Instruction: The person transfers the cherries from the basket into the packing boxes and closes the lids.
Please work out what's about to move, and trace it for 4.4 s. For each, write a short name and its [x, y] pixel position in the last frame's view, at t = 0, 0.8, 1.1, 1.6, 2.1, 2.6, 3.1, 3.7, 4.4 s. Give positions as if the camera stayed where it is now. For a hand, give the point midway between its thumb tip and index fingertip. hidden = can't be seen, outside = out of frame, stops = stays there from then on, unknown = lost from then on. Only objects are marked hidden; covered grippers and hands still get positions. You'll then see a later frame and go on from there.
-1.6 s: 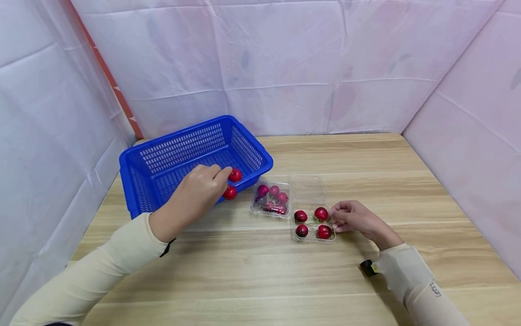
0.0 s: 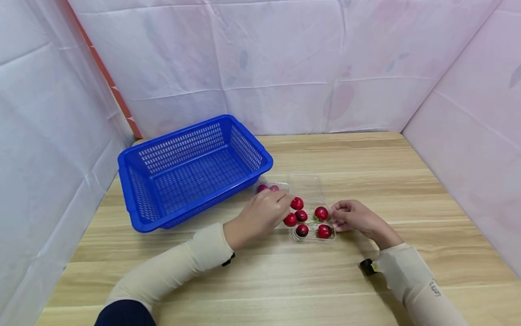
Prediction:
pair of red cherries: [294, 212] [314, 219] [316, 223] [317, 226] [316, 221] [314, 222] [315, 223] [323, 224] [323, 224]
left hand: [299, 204] [317, 212] [316, 213] [333, 235] [335, 247] [332, 250] [333, 250] [322, 238] [304, 250]
right hand: [340, 216] [340, 216] [340, 216] [339, 216] [340, 216] [340, 216] [340, 216] [344, 205] [334, 185]

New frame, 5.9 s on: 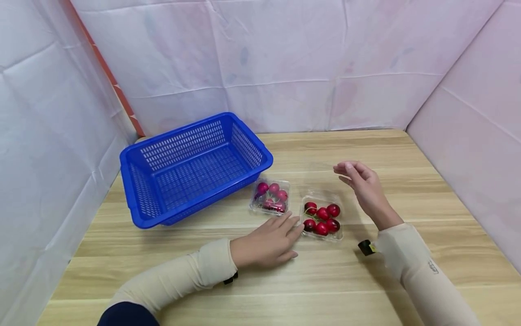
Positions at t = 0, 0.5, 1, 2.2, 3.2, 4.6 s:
clear plastic clamshell box: [321, 207] [322, 212] [321, 217] stops
left hand: [310, 244] [311, 243] [303, 223] [323, 238] unknown
right hand: [352, 166] [351, 187] [344, 214] [344, 220] [353, 236] [363, 227]

